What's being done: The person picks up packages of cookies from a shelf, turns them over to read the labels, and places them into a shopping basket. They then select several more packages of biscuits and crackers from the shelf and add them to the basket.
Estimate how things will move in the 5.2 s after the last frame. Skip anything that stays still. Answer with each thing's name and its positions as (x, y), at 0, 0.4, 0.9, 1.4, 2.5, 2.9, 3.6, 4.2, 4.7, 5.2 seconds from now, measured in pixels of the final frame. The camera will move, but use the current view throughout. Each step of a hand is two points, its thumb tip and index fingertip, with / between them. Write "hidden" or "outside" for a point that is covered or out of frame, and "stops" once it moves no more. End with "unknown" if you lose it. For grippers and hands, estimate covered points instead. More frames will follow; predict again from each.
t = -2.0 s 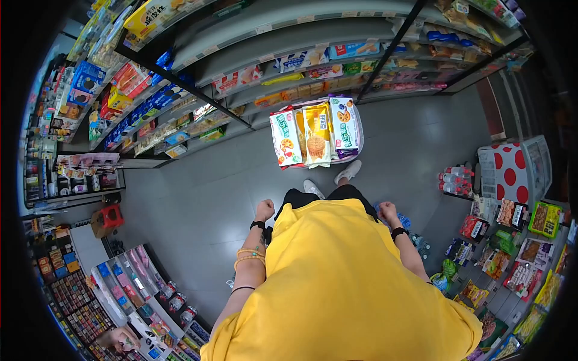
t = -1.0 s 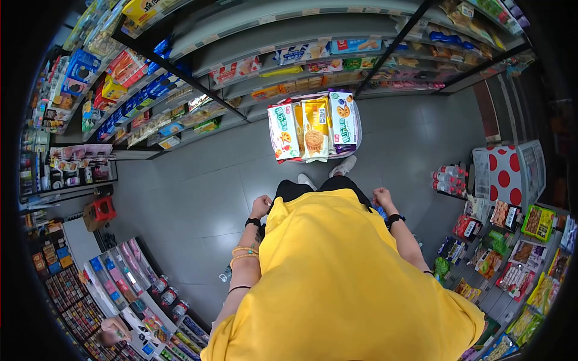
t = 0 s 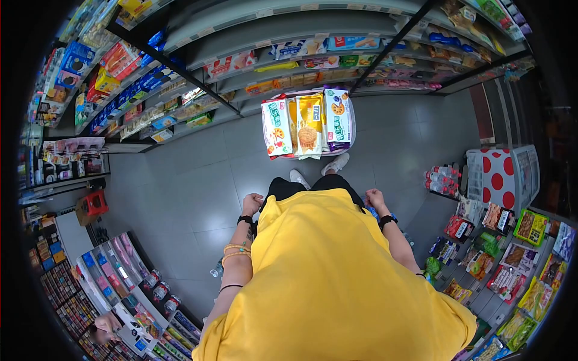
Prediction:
left hand: (259, 202)/(262, 197) (260, 202)/(262, 197) (261, 199)/(262, 198) (263, 193)/(260, 197) (264, 193)/(260, 198) (270, 196)/(267, 201) (288, 201)/(284, 204) (292, 182)/(288, 186) (284, 182)/(281, 186) (281, 183)/(278, 187)
right hand: (366, 192)/(366, 192) (366, 192)/(365, 192) (366, 192)/(365, 192) (364, 194)/(365, 193) (372, 201)/(375, 196) (378, 206)/(379, 202) (396, 189)/(394, 187) (390, 198)/(388, 197) stops

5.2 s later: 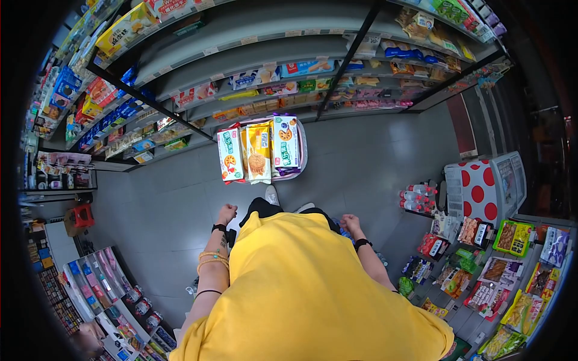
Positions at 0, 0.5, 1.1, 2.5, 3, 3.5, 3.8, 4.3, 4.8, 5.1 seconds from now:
left hand: (236, 206)/(234, 210) (237, 204)/(234, 211) (240, 214)/(236, 209) (234, 205)/(232, 207) (231, 211)/(228, 213) (230, 215)/(228, 217) (231, 216)/(229, 219) (233, 220)/(231, 222) (243, 209)/(239, 211) (254, 201)/(250, 201)
right hand: (344, 218)/(343, 215) (342, 216)/(341, 214) (342, 215)/(342, 214) (337, 223)/(336, 221) (334, 218)/(333, 217) (335, 215)/(334, 213) (337, 213)/(337, 212) (340, 205)/(339, 204) (351, 217)/(351, 217) (358, 223)/(357, 222)

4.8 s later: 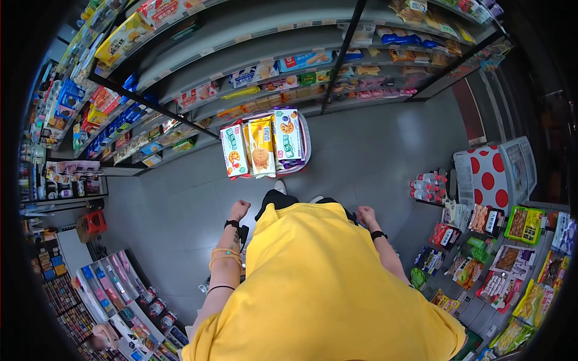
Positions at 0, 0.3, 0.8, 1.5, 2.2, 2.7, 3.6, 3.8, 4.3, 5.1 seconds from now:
left hand: (250, 204)/(246, 206) (260, 195)/(256, 196) (254, 205)/(251, 208) (242, 210)/(241, 213) (245, 201)/(243, 203) (240, 210)/(238, 212) (247, 197)/(244, 197) (252, 191)/(250, 192) (248, 202)/(244, 203) (247, 202)/(245, 204)
right hand: (358, 208)/(358, 207) (366, 213)/(365, 212) (356, 208)/(356, 207) (345, 195)/(344, 193) outside (454, 360)/outside (351, 222)/(352, 221) (352, 216)/(351, 215) (351, 209)/(351, 209) (350, 206)/(349, 206)

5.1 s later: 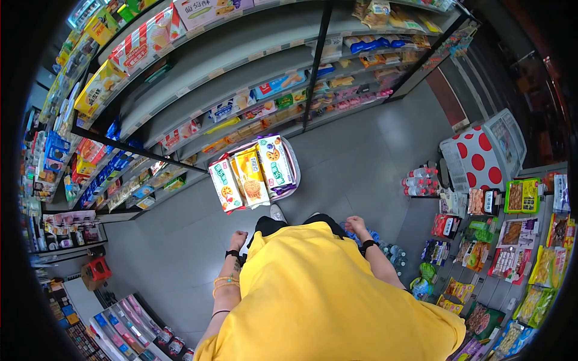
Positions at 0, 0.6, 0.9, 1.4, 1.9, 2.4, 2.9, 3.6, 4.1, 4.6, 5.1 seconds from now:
left hand: (247, 233)/(245, 235) (250, 227)/(248, 229) (249, 230)/(248, 232) (248, 231)/(246, 234) (249, 232)/(245, 233) (252, 222)/(248, 223) (248, 225)/(247, 228) (252, 254)/(250, 257) (263, 269)/(263, 272) (251, 258)/(250, 260) (244, 249)/(244, 252)
right hand: (347, 219)/(347, 219) (352, 221)/(351, 221) (349, 221)/(349, 221) (347, 221)/(346, 221) (349, 232)/(347, 234) (348, 243)/(346, 246) (336, 189)/(335, 189) (347, 204)/(346, 206) (326, 191)/(325, 192) (334, 199)/(334, 200) (331, 198)/(330, 199)

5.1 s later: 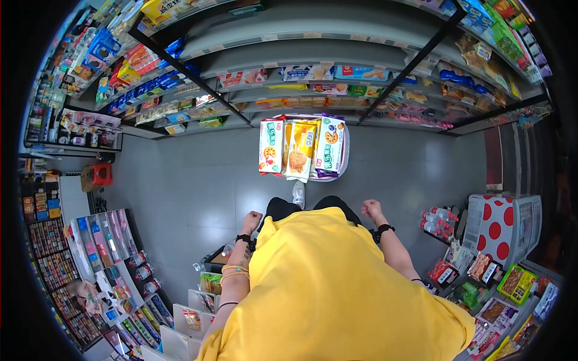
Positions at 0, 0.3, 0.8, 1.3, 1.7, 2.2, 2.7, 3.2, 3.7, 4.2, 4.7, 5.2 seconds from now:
left hand: (261, 214)/(259, 217) (258, 216)/(256, 218) (257, 212)/(255, 215) (258, 211)/(257, 213) (259, 214)/(257, 216) (265, 204)/(262, 206) (277, 201)/(273, 202) unknown
right hand: (365, 202)/(364, 203) (363, 207)/(362, 207) (363, 208)/(362, 208) (361, 210)/(360, 210) (363, 211)/(362, 212) (366, 219)/(365, 220) (374, 228)/(373, 228) (382, 226)/(381, 225) (386, 213)/(384, 213) (370, 219)/(368, 218) (352, 224)/(352, 224) (349, 190)/(349, 191)

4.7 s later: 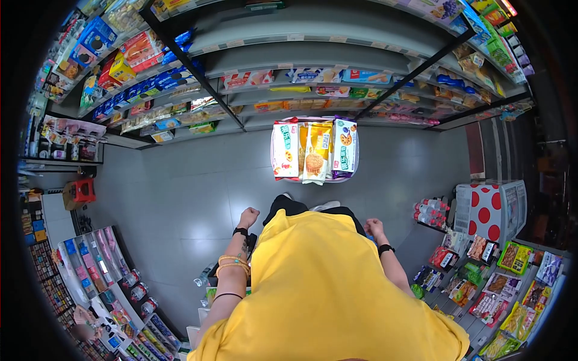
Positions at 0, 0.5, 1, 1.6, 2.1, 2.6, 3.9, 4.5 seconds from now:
white and purple blueberry cookie packs: (344, 145) (344, 145) (344, 146) (350, 151) (372, 157) (343, 177) (338, 194) (334, 187)
left hand: (259, 211)/(255, 213) (255, 217)/(254, 219) (267, 240)/(267, 241) (272, 242)/(272, 244) (281, 187)/(276, 180) (343, 203)/(330, 168) (289, 188)/(304, 182) (310, 189)/(300, 166)
right hand: (367, 221)/(366, 221) (363, 189)/(362, 190) (345, 144)/(346, 142) (349, 153)/(349, 149) (386, 166)/(371, 154) (346, 188)/(341, 165) (366, 191)/(372, 170) (360, 195)/(375, 157)

